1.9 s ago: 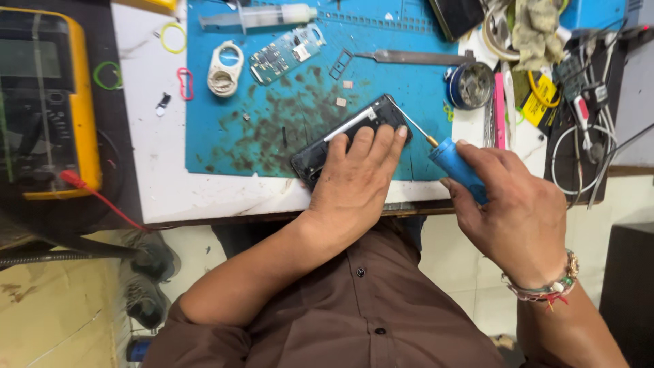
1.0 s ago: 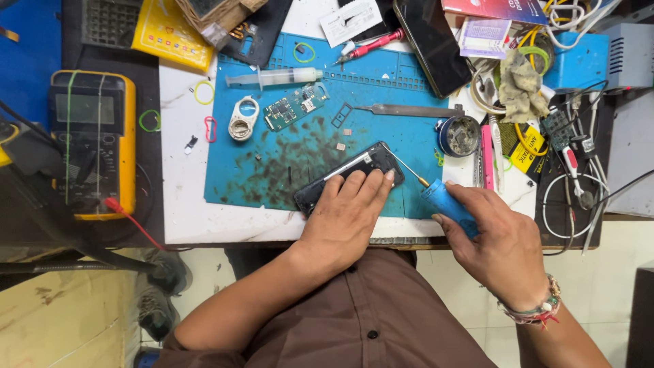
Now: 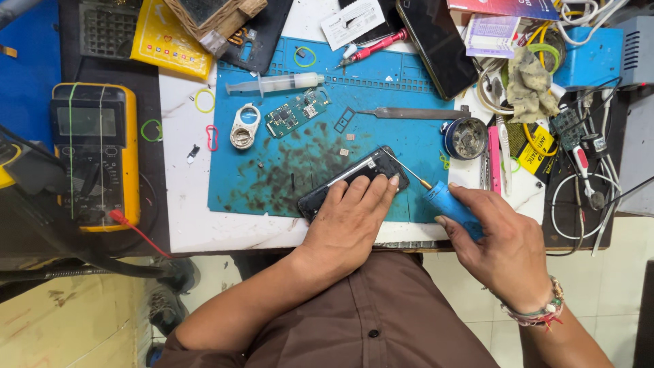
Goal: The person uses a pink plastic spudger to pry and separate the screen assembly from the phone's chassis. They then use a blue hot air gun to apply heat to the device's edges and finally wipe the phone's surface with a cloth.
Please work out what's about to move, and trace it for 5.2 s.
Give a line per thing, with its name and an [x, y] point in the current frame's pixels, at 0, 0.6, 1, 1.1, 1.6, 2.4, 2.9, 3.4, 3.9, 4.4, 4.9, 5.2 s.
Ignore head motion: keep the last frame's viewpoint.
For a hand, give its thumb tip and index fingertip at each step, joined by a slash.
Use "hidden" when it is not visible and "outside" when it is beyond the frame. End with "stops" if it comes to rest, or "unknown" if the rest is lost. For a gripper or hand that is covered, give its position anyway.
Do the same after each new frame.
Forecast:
black phone chassis: [353, 185] [353, 185] [353, 185] [353, 185] [353, 185] [353, 185] [353, 185] [357, 194] [366, 210] [381, 190] [391, 201] [387, 200]
blue electric tool with metal rod tip: [456, 211] [452, 213] [453, 211] [453, 212] [454, 210] [425, 221] [390, 252] [544, 177] [536, 183] stops
pink plastic blade tool: [495, 160] [495, 160] [495, 160] [495, 160] [495, 160] [495, 160] [495, 160] [495, 160] [500, 177] [543, 165] [499, 213] [459, 202]
left hand: [370, 217]/[391, 174] [371, 217]/[389, 175] [370, 221]/[389, 180] [370, 221]/[389, 181] [369, 222]/[387, 182] [355, 235]/[358, 204] [334, 246]/[296, 196] [364, 220]/[347, 166] [383, 212]/[360, 199] [362, 205]/[373, 196] [393, 319]/[397, 292] [369, 251]/[351, 212]
right hand: [443, 219]/[453, 189] [439, 223]/[448, 192] [441, 222]/[449, 192] [441, 223]/[449, 192] [445, 224]/[450, 191] [419, 234]/[418, 202] [389, 263]/[389, 230] [532, 182]/[561, 172] [483, 192]/[503, 180] [516, 186]/[523, 180] [455, 196]/[459, 190] [415, 190]/[420, 177]

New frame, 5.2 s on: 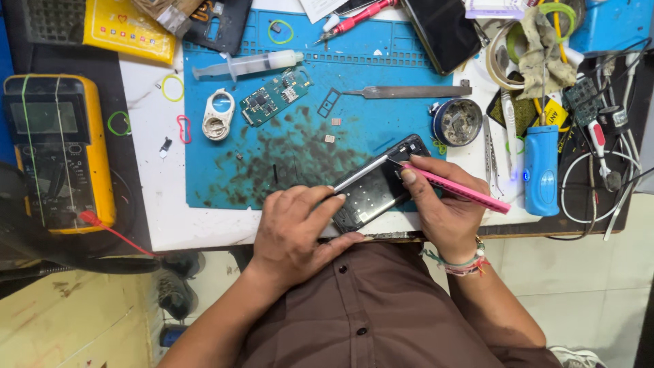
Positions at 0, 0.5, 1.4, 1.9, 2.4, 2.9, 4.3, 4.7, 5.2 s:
black phone chassis: [378, 184] [379, 187] [382, 184] [382, 183] [383, 183] [385, 182] [389, 176] [389, 179] [389, 187]
pink plastic blade tool: [454, 186] [433, 188] [425, 201] [436, 188] [423, 201] [416, 201] [365, 252] [480, 179] [461, 164]
left hand: [359, 239]/[339, 199] [362, 236]/[345, 195] [367, 241]/[348, 197] [368, 242]/[348, 197] [367, 242]/[347, 197] [365, 239]/[348, 197] [356, 226]/[330, 188] [368, 245]/[347, 191] [364, 243]/[361, 199]
right hand: [407, 173]/[413, 159] [395, 165]/[396, 154] [390, 167]/[390, 159] [400, 154]/[400, 148] [396, 161]/[397, 153] [380, 175]/[379, 163] [348, 213]/[344, 201] [436, 154]/[438, 140] [423, 142]/[420, 131]

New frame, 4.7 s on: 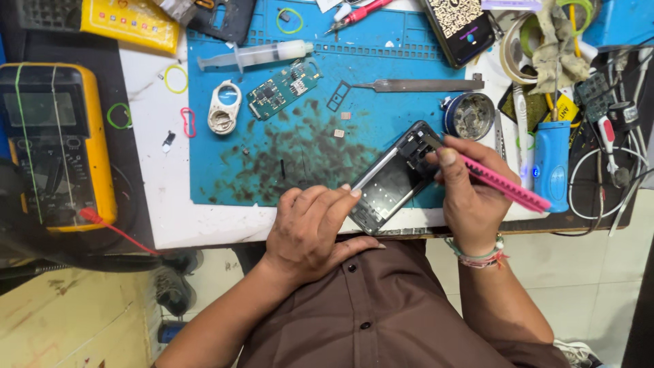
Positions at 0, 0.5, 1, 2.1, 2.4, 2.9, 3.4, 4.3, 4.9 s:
pink plastic blade tool: [493, 180] [472, 164] [462, 169] [447, 199] [442, 202] [431, 223] [433, 220] [415, 258] [415, 261]
left hand: [375, 246]/[355, 192] [371, 244]/[368, 199] [369, 244]/[369, 201] [368, 243]/[369, 201] [369, 241]/[370, 200] [370, 241]/[365, 206] [370, 239]/[360, 187] [366, 243]/[368, 178] [366, 239]/[368, 176]
right hand: [447, 153]/[448, 139] [433, 140]/[429, 129] [421, 147]/[417, 141] [403, 177]/[400, 171] [400, 180]/[400, 170] [393, 195]/[392, 186] [391, 200]/[388, 193] [377, 237]/[375, 228] [377, 230]/[375, 221]

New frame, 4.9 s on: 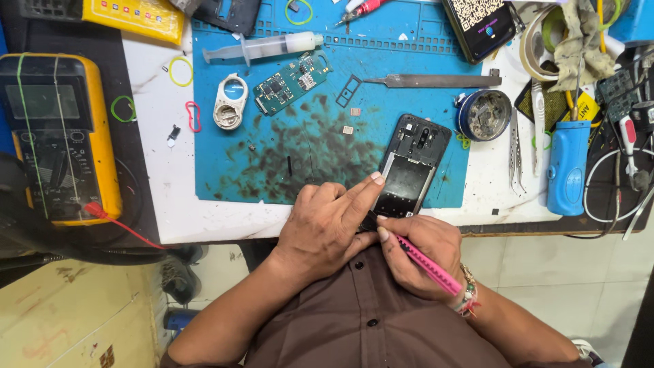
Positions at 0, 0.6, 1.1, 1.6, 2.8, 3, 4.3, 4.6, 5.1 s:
pink plastic blade tool: [423, 262] [426, 258] [422, 269] [434, 252] [417, 265] [429, 240] [426, 260] [431, 239] [433, 226]
right hand: [385, 229]/[384, 220] [386, 232]/[382, 218] [387, 244]/[377, 229] [394, 229]/[384, 215] [376, 239]/[377, 228] [386, 220]/[387, 210] [386, 244]/[381, 230] [389, 216]/[388, 206] [392, 199]/[394, 190]

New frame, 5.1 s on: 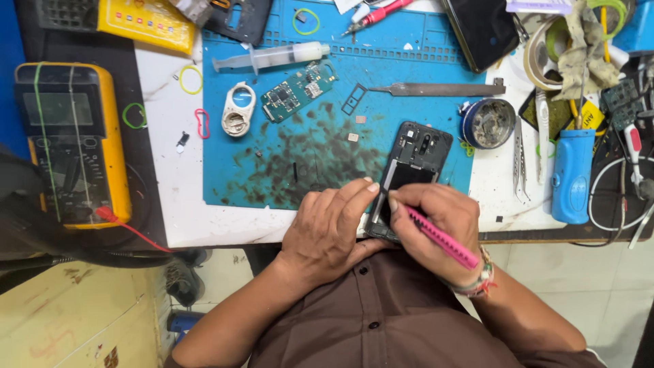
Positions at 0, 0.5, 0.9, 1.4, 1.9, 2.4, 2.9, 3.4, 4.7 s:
pink plastic blade tool: [436, 234] [437, 222] [441, 223] [444, 223] [434, 248] [438, 248] [435, 260] [444, 247] [470, 216]
left hand: [381, 248]/[372, 185] [381, 244]/[379, 198] [383, 245]/[373, 198] [385, 242]/[370, 191] [380, 247]/[381, 182] [380, 249]/[381, 182] [380, 247]/[382, 182] [384, 249]/[381, 182] [392, 257]/[364, 242]
right hand: [395, 207]/[397, 197] [396, 192]/[397, 185] [396, 197]/[397, 191] [396, 205]/[398, 201] [393, 224]/[391, 213] [394, 228]/[389, 216] [393, 237]/[389, 226] [398, 226]/[392, 214] [440, 193]/[460, 170]

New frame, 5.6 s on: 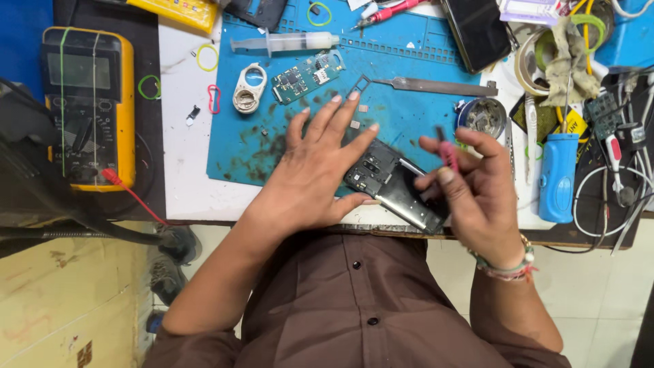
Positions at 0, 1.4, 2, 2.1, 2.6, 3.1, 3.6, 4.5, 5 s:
pink plastic blade tool: [448, 156] [440, 173] [441, 175] [439, 179] [439, 177] [444, 174] [447, 172] [446, 182] [434, 203]
left hand: [368, 202]/[372, 128] [373, 204]/[368, 140] stops
right hand: [443, 175]/[457, 135] [387, 167]/[376, 152] [389, 170]/[377, 156] [386, 173]/[374, 160] [386, 166]/[375, 154] [388, 164]/[379, 148] [389, 163]/[378, 148] [382, 179]/[371, 157] [369, 196]/[360, 176]

